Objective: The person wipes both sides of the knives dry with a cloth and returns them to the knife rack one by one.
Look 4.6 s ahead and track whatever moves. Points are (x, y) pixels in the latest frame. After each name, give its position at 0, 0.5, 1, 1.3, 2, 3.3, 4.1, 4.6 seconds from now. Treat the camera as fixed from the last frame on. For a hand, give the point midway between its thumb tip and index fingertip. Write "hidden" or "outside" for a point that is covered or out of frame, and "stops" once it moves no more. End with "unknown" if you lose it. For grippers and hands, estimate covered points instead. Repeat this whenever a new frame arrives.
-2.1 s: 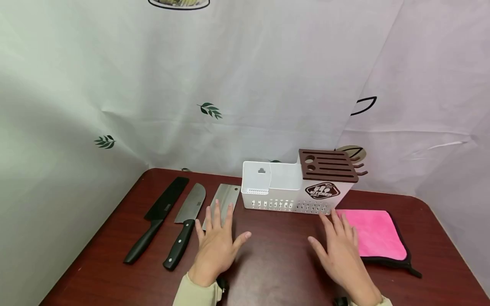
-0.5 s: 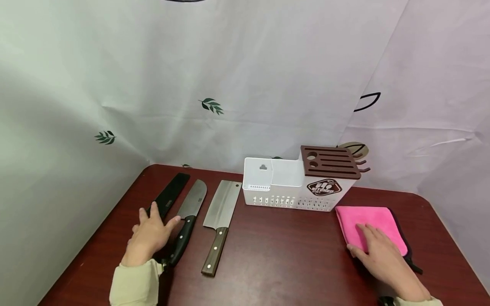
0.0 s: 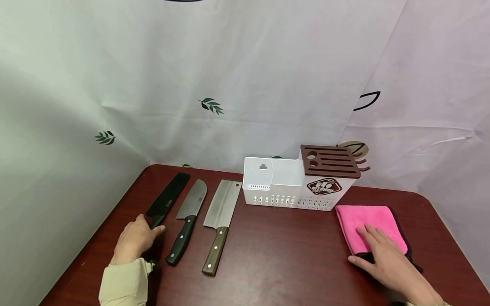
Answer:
all-black kitchen knife: (161, 208) (161, 208) (161, 208) (161, 209) (166, 209) (161, 207) (176, 205) (192, 210)
pink cloth with black trim: (373, 231) (372, 231) (372, 230) (371, 229) (371, 229) (371, 220) (370, 223) (362, 231)
left hand: (145, 226) (145, 243) (143, 242) (142, 239) (151, 234) (145, 226) (158, 231) (169, 237)
right hand: (353, 246) (358, 247) (367, 243) (367, 242) (368, 242) (380, 233) (389, 226) (381, 233)

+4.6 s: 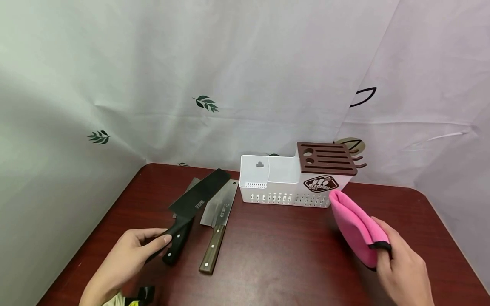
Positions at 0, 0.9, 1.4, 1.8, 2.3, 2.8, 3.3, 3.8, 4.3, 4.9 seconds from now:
all-black kitchen knife: (188, 210) (191, 215) (201, 217) (214, 223) (234, 232) (246, 237) (254, 239) (257, 238) (258, 237) (261, 237)
pink cloth with black trim: (358, 229) (341, 233) (336, 231) (333, 231) (326, 231) (317, 231) (309, 234) (303, 234) (289, 239) (278, 247)
left hand: (166, 237) (163, 245) (170, 250) (183, 256) (201, 264) (212, 272) (221, 275) (225, 273) (228, 272) (231, 272)
right hand: (378, 230) (360, 235) (355, 237) (353, 236) (343, 236) (331, 238) (315, 241) (304, 242) (286, 250) (278, 253)

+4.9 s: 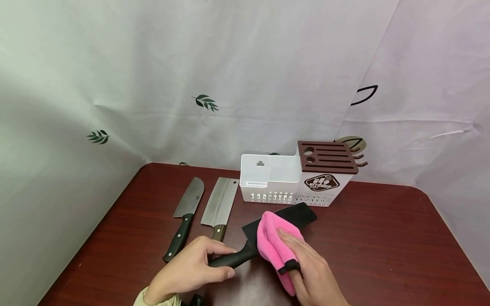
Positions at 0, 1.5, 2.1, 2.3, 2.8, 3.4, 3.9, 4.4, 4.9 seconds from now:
pink cloth with black trim: (279, 247) (273, 246) (283, 240) (287, 239) (294, 237) (303, 235) (306, 235) (312, 238) (309, 238)
right hand: (279, 253) (271, 252) (285, 244) (288, 242) (294, 237) (303, 233) (309, 234) (319, 239) (315, 240)

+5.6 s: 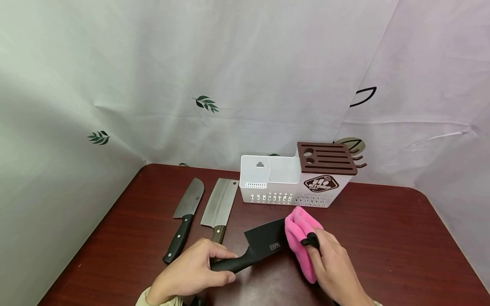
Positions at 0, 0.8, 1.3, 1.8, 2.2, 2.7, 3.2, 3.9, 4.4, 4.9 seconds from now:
pink cloth with black trim: (303, 240) (293, 247) (289, 250) (288, 252) (286, 255) (285, 258) (280, 258) (289, 250) (298, 245) (314, 241)
right hand: (304, 245) (295, 251) (290, 253) (291, 254) (290, 257) (287, 257) (281, 257) (291, 248) (301, 243) (320, 241)

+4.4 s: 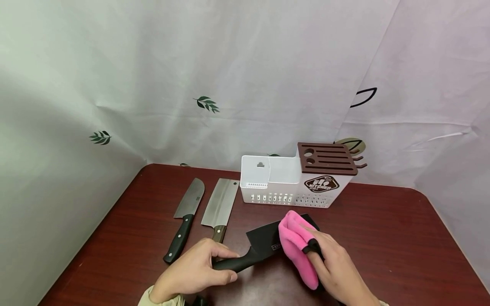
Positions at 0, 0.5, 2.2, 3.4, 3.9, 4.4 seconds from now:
all-black kitchen knife: (265, 241) (265, 242) (270, 241) (273, 240) (275, 240) (277, 242)
pink cloth with black trim: (299, 245) (314, 241) hidden hidden hidden hidden
right hand: (302, 243) (320, 241) unknown

